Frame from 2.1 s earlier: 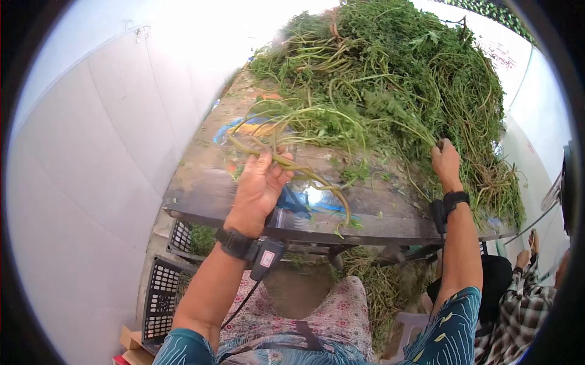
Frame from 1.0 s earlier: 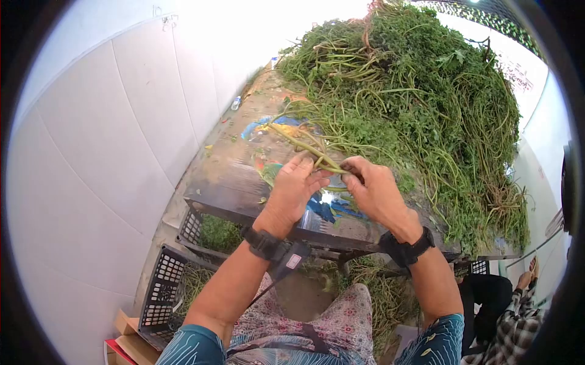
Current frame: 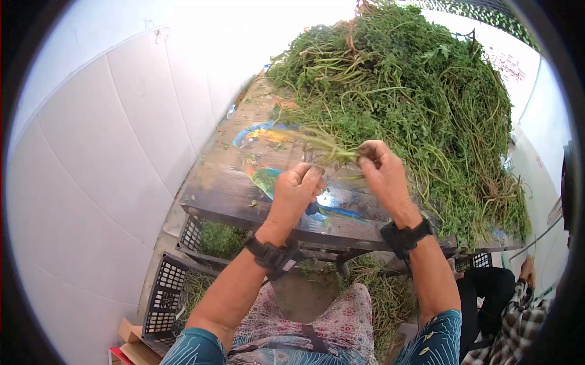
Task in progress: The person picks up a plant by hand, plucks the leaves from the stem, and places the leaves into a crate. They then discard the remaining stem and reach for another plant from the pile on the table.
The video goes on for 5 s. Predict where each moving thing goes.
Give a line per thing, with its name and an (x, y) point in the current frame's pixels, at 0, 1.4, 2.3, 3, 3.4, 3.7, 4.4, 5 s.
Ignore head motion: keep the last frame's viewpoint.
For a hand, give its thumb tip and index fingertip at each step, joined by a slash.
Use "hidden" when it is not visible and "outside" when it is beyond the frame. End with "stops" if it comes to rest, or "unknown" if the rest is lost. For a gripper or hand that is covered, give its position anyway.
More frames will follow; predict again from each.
thick branching plant stem: (340, 155) (308, 180) (309, 179) (314, 186) (319, 187) (320, 188) (317, 185) (310, 186)
left hand: (318, 170)/(320, 174) (306, 167)/(310, 163) (306, 168)/(309, 161) (314, 175)/(317, 170) (320, 178)/(325, 170) (321, 177)/(328, 167) (305, 167)/(313, 162) (302, 166)/(313, 165)
right hand: (365, 160)/(363, 148) (333, 166)/(326, 157) (355, 136)/(349, 128) (353, 136)/(357, 133) (330, 157)/(327, 150) (337, 173)/(325, 168) (358, 141)/(357, 138) (387, 154)/(389, 125)

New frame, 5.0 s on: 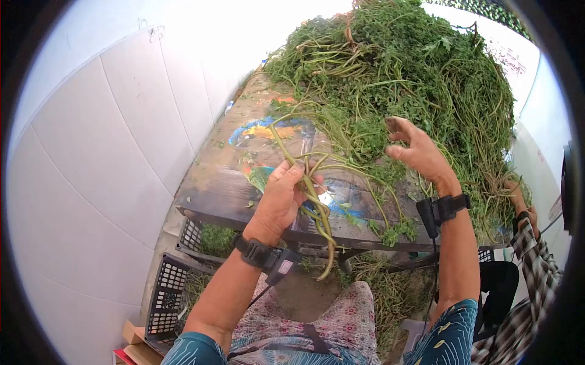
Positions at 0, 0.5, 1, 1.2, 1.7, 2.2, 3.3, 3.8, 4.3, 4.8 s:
thick branching plant stem: (309, 185) (288, 184) (313, 176) (308, 173) (295, 171) (292, 175) (289, 173) (292, 183) (289, 176) (281, 172)
left hand: (300, 164)/(311, 164) (283, 157)/(297, 165) (317, 169)/(309, 159) (314, 156)/(311, 153) (300, 159)/(307, 159) (297, 160)/(304, 160) (291, 155)/(295, 159) (302, 156)/(300, 160) (292, 154)/(293, 161) (275, 151)/(279, 157)
right hand: (389, 151)/(390, 120) (314, 181)/(311, 163) (335, 144)/(334, 138) (339, 142)/(338, 135) (334, 141)/(335, 139) (320, 140)/(317, 138) (341, 115)/(336, 118) (294, 148)/(282, 130) (303, 133)/(306, 131) (356, 132)/(355, 125)

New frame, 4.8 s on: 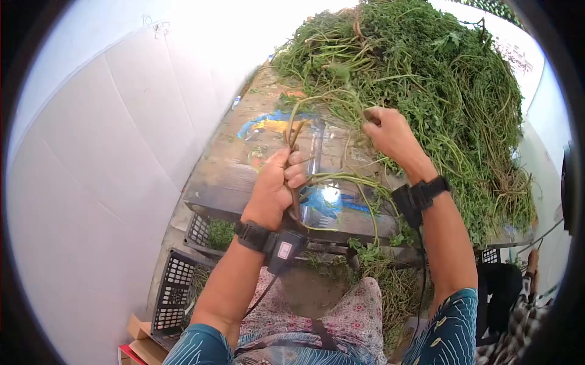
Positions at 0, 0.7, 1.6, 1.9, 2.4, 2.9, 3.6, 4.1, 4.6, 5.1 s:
thick branching plant stem: (292, 166) (289, 170) (292, 175) (326, 221) (356, 269) (369, 269) (372, 273) (436, 216) (348, 292) (360, 297)
thin leafy sprig: hidden hidden hidden hidden (401, 195) (385, 202) (395, 202) (424, 151) (330, 159) (330, 159)
left hand: (286, 145)/(290, 151) (278, 139)/(282, 153) (285, 151)/(295, 160) (329, 230)/(332, 227) (342, 288)/(344, 276) (365, 278)/(366, 269) (368, 281)/(369, 270) (353, 271)/(353, 272) (316, 232)/(332, 236) (329, 236)/(341, 241)
right hand: (367, 126)/(366, 119) (397, 153)/(394, 146) (394, 180)/(384, 166) (360, 227)/(341, 198) (386, 229)/(372, 224) (384, 236)/(377, 229) (388, 237)/(379, 233) (431, 212)/(421, 199) (360, 295)/(360, 270) (355, 306)/(352, 294)

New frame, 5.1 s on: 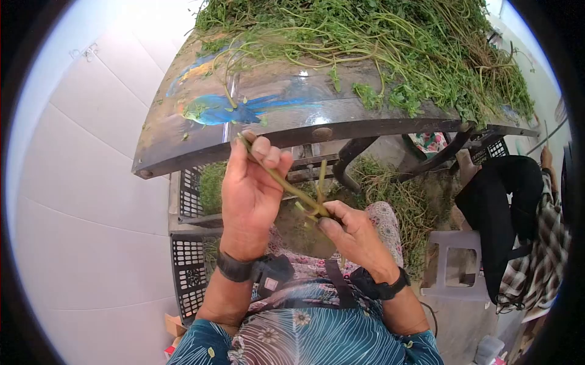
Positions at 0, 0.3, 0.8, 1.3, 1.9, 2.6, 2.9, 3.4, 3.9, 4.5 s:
thick branching plant stem: (317, 209) (329, 203) (348, 200) (335, 209) (341, 200) (331, 207) (330, 213) (333, 194) (364, 194) (350, 194)
bunch of short stem pieces: hidden hidden (270, 177) (289, 182) (278, 185) (281, 183) (283, 184) (290, 192) (296, 199) hidden
left hand: (235, 139)/(251, 139) (277, 154)/(289, 150) (288, 175)/(292, 174) (305, 179)/(314, 181) (291, 176)/(291, 171) (296, 179)/(296, 179) (296, 179)/(298, 179) (329, 199)/(328, 193) (304, 189)/(308, 181) (332, 201)/(331, 190)
right hand: (324, 224)/(318, 210) (328, 210)/(322, 205) (349, 195)/(337, 192) (335, 208)/(324, 209) (343, 200)/(338, 195) (344, 200)/(328, 203) (343, 207)/(324, 210) (334, 194)/(328, 193) (376, 181)/(358, 183) (349, 201)/(342, 197)

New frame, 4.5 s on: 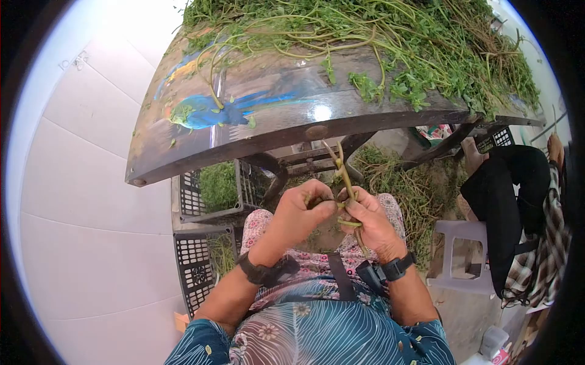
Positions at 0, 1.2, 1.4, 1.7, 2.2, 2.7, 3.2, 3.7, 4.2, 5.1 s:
thick branching plant stem: (350, 194) (327, 197) (330, 193) (445, 178) hidden hidden hidden hidden hidden hidden
bunch of short stem pieces: hidden hidden hidden (281, 219) (304, 220) (306, 198) (308, 198) (323, 226) (312, 227) hidden
left hand: (332, 203)/(330, 191) (312, 175)/(317, 173) (281, 171)/(288, 174) (265, 178)/(272, 182) (287, 178)/(294, 177) (296, 174)/(304, 177) (299, 175)/(307, 185) (327, 210)/(325, 227) (307, 195)/(323, 202) (193, 230)/(195, 227)
right hand: (349, 202)/(342, 197) (326, 203)/(324, 208) (340, 205)/(338, 206) (442, 184)/(438, 183) (410, 209)/(407, 194) (326, 209)/(324, 197) (328, 201)/(324, 197) (336, 232)/(332, 229) (328, 209)/(323, 196) (363, 199)/(357, 198)

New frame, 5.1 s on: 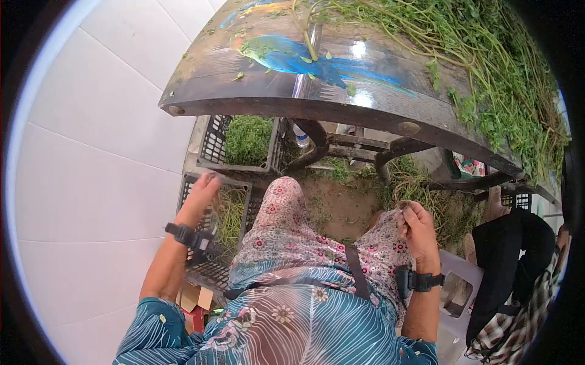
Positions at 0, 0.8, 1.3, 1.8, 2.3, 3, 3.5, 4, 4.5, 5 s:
thin leafy sprig: (309, 23) (318, 20) (324, 26) (334, 27) (187, 24) (306, 14) (150, 124) (281, 167) (316, 158) (319, 160)
left hand: (215, 179)/(217, 175) (324, 71)/(331, 55) (284, 64)/(277, 54) (285, 44)/(289, 44) (137, 69)/(139, 61) (206, 49)/(215, 43) (141, 172)/(141, 168) (247, 199)/(249, 190) (233, 153)/(235, 151) (242, 151)/(247, 154)
right hand: (406, 207)/(400, 204) (467, 190)/(457, 174) (482, 140)/(469, 121) (441, 57)/(433, 35) (452, 48)/(446, 38) (468, 62)/(454, 66) (337, 110)/(326, 101) (238, 178)/(234, 190) (295, 172)/(295, 179) (307, 180)/(307, 180)

